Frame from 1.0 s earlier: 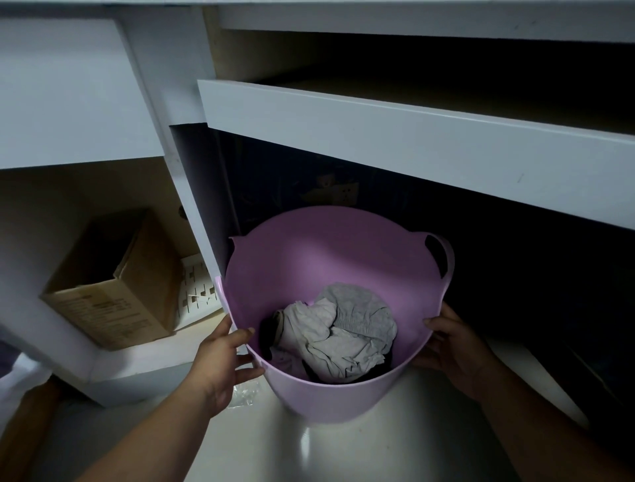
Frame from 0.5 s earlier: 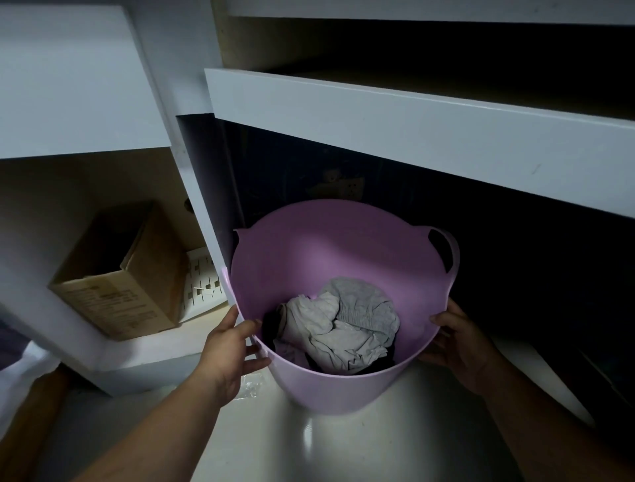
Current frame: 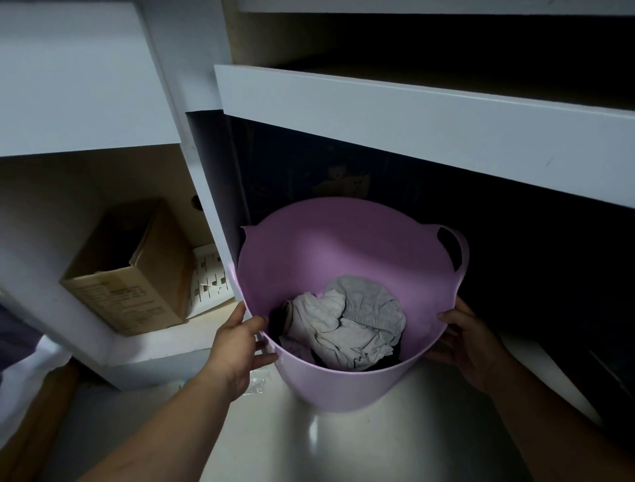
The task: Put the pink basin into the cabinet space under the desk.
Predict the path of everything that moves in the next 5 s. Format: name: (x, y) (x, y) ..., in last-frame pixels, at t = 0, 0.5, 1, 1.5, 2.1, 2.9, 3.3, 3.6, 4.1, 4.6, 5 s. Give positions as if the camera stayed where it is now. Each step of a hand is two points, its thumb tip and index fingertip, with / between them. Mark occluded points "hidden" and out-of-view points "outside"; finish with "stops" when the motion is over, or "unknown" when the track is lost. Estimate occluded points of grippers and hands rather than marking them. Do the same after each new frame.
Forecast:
pink plastic basin with clothes: (347, 293) (346, 287) (349, 281) (345, 275) stops
left hand: (265, 324)/(255, 298) (273, 318)/(273, 298) (276, 299)/(276, 283) (273, 287)/(275, 280) (273, 289)/(276, 284) (274, 283)/(265, 277) (273, 283)/(264, 278) (274, 283)/(270, 277) (274, 285)/(277, 281) stops
right hand: (436, 319)/(430, 290) (435, 296)/(431, 275) (435, 290)/(432, 273) (431, 276)/(428, 265) (425, 286)/(426, 269) stops

